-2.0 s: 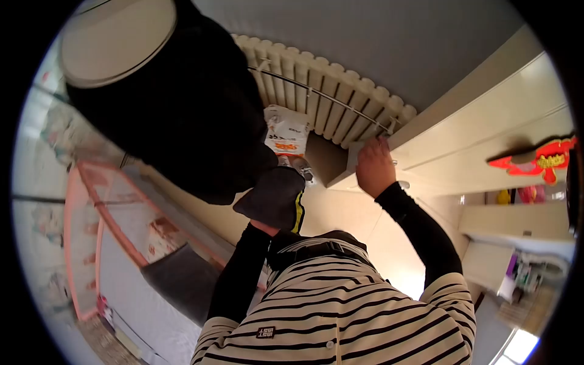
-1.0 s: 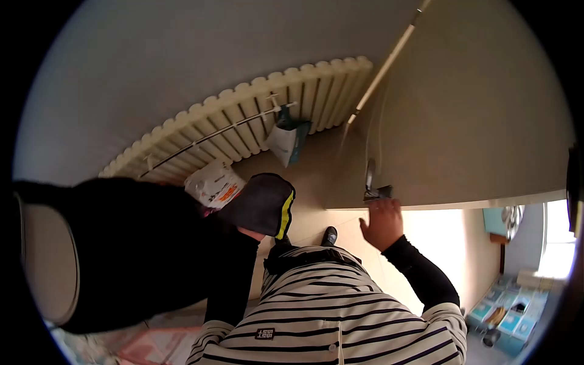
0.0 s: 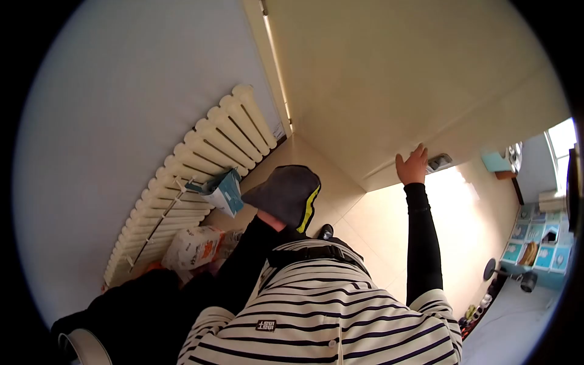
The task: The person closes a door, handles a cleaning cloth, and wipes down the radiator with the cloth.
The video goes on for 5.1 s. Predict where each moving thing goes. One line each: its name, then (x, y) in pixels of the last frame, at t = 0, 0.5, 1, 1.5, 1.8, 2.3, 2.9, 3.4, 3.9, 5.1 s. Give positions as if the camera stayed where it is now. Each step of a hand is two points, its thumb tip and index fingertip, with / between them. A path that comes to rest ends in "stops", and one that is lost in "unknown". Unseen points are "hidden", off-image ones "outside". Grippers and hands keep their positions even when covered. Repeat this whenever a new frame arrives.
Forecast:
cream panel door: (383, 96) (375, 56) (358, 33) (341, 14) (332, 6) (318, 1) outside (323, 3) stops
gray and yellow cleaning cloth: (286, 195) (288, 107) (294, 82) (297, 87) (298, 82) (295, 84) (294, 92) (276, 143) (226, 214) (178, 248)
left hand: (306, 194)/(316, 172) (311, 110)/(313, 101) (309, 77)/(309, 69) (314, 84)/(308, 71) (316, 75)/(311, 69) (311, 77)/(305, 68) (309, 81)/(303, 79) (289, 127)/(283, 126) (215, 229)/(220, 214) (182, 267)/(187, 265)
right hand: (399, 157)/(422, 144) (393, 66)/(410, 69) (391, 40)/(400, 41) outside/(361, 0) outside outside outside (265, 106)/(270, 131) (209, 192)/(210, 200) (179, 242)/(173, 242)

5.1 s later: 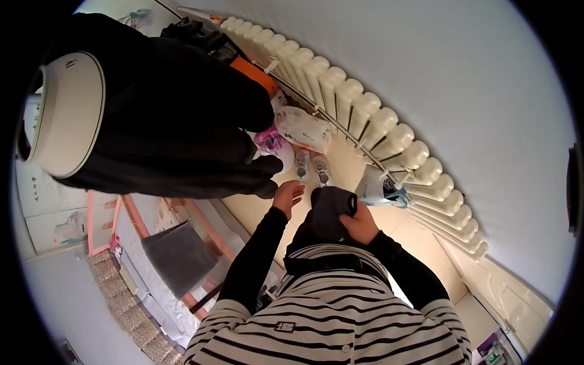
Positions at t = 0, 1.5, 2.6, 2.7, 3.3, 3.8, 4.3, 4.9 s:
gray and yellow cleaning cloth: (331, 212) (337, 226) (278, 273) (268, 272) (203, 245) (153, 199) (137, 154) (138, 110)
white plastic bag with orange print: (303, 129) (304, 132) (260, 219) (255, 218) (193, 211) (152, 177) (144, 143) (153, 101)
left hand: (297, 182)/(299, 183) (295, 126)/(293, 125) (258, 248)/(260, 247) (251, 244)/(252, 242) (186, 223)/(188, 223) (146, 184)/(148, 185) (138, 140)/(139, 141) (146, 100)/(147, 100)
right hand: (341, 217)/(338, 198) (338, 233)/(344, 221) (275, 269)/(269, 257) (264, 268)/(260, 258) (196, 238)/(193, 226) (148, 193)/(148, 187) (131, 155)/(140, 148) (136, 115)/(141, 112)

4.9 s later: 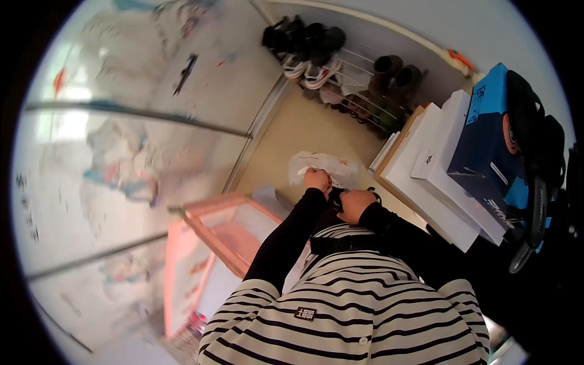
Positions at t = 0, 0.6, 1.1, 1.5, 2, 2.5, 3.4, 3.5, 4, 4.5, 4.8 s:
gray and yellow cleaning cloth: (336, 201) (333, 173) (343, 181) (353, 191) (423, 282) (462, 354) (520, 319) (521, 318) (540, 289) (550, 273) (561, 259)
white plastic bag with orange print: (322, 169) (349, 122) (365, 122) (366, 122) hidden hidden hidden hidden hidden hidden hidden
left hand: (322, 172)/(322, 171) (346, 120)/(348, 119) (364, 118)/(365, 121) (352, 124)/(353, 126) (392, 251)/(393, 243) (465, 345)/(465, 339) (500, 332)/(520, 315) (504, 329)/(522, 314) (534, 298)/(541, 289) (545, 273)/(547, 259) (553, 262)/(553, 249)
right hand: (341, 216)/(348, 205) (332, 188)/(341, 184) (339, 195)/(351, 195) (350, 206)/(361, 202) (430, 281)/(434, 280) (457, 353)/(464, 353) (520, 324)/(525, 314) (523, 321)/(528, 311) (541, 295)/(541, 286) (555, 274)/(552, 268) unknown

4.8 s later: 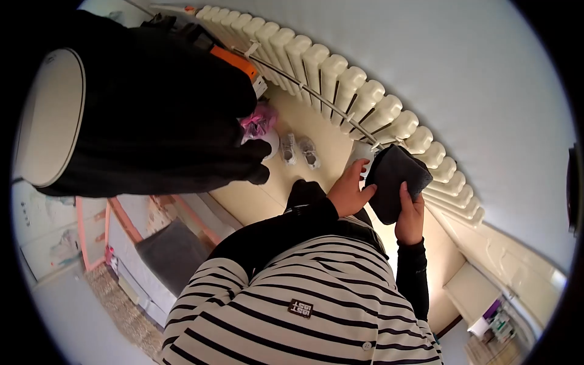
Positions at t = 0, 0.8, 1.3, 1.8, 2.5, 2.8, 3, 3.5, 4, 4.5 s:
gray and yellow cleaning cloth: (396, 181) (376, 142) (341, 112) (363, 116) (334, 115) (321, 95) (330, 92) (391, 136) (371, 108) (251, 45)
left hand: (372, 188)/(364, 160) (352, 151)/(343, 137) (321, 130)/(314, 121) (311, 158)/(303, 151) (287, 138)/(287, 136) (277, 114)/(278, 113) (280, 110)/(280, 110) (324, 141)/(322, 137) (350, 124)/(333, 104) (258, 44)/(261, 44)
right hand: (404, 185)/(397, 175) (385, 142)/(377, 137) (351, 111)/(348, 108) (376, 114)/(368, 110) (345, 113)/(342, 107) (331, 93)/(330, 92) (340, 94)/(338, 92) (403, 141)/(396, 134) (373, 116)/(369, 110) (275, 68)/(277, 49)

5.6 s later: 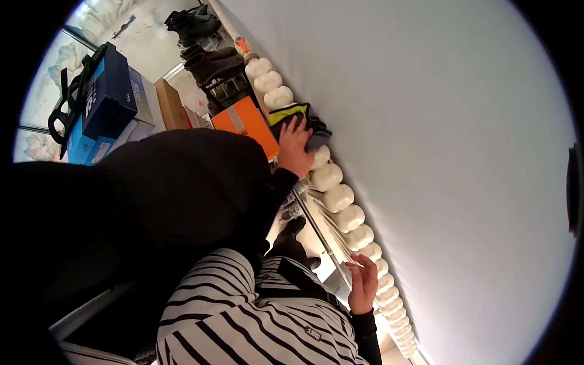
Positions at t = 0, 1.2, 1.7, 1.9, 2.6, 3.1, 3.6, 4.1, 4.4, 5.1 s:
gray and yellow cleaning cloth: (303, 126) (328, 174) (347, 204) (287, 138) (336, 191) (353, 214) (360, 214) (356, 226) (363, 225) (374, 241)
left hand: (304, 135)/(302, 112) (321, 189)/(328, 173) (327, 191)/(334, 187) (294, 154)/(289, 141) (346, 212)/(345, 197) (359, 229)/(359, 218) (361, 232)/(362, 224) (352, 243)/(355, 236) (361, 241)/(360, 234) (368, 256)/(371, 250)
right hand: (355, 270)/(359, 257) (356, 299)/(356, 289) (370, 304)/(372, 295) (370, 306)/(371, 297) (362, 301)/(361, 293) (363, 303)/(360, 296) (367, 306)/(363, 299) (365, 306)/(363, 300) stops

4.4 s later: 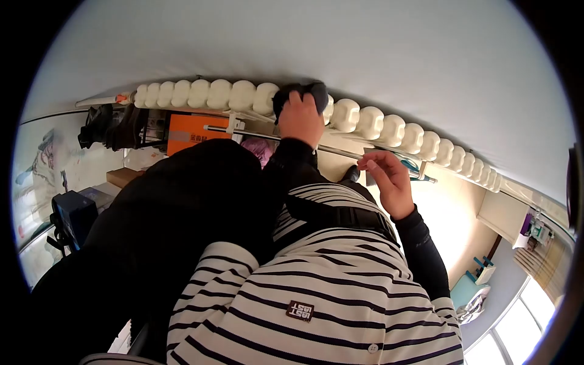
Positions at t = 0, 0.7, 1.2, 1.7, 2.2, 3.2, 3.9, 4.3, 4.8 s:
gray and yellow cleaning cloth: (301, 97) (328, 100) (336, 113) (365, 121) (367, 115) (388, 135) (387, 131) (386, 139) (401, 179)
left hand: (315, 111)/(308, 107) (340, 116)/(335, 109) (341, 127)/(333, 119) (367, 136)/(362, 122) (370, 125)/(362, 118) (386, 143)/(389, 129) (391, 140)/(384, 133) (387, 149)/(383, 144) (397, 174)/(403, 153)
right hand: (372, 165)/(366, 159) (379, 166)/(375, 161) (386, 163)/(380, 158) (396, 159)/(391, 154) (397, 164)/(392, 160) (407, 170)/(401, 166) (421, 186)/(416, 181) (417, 188)/(411, 184) (432, 177)/(417, 166)

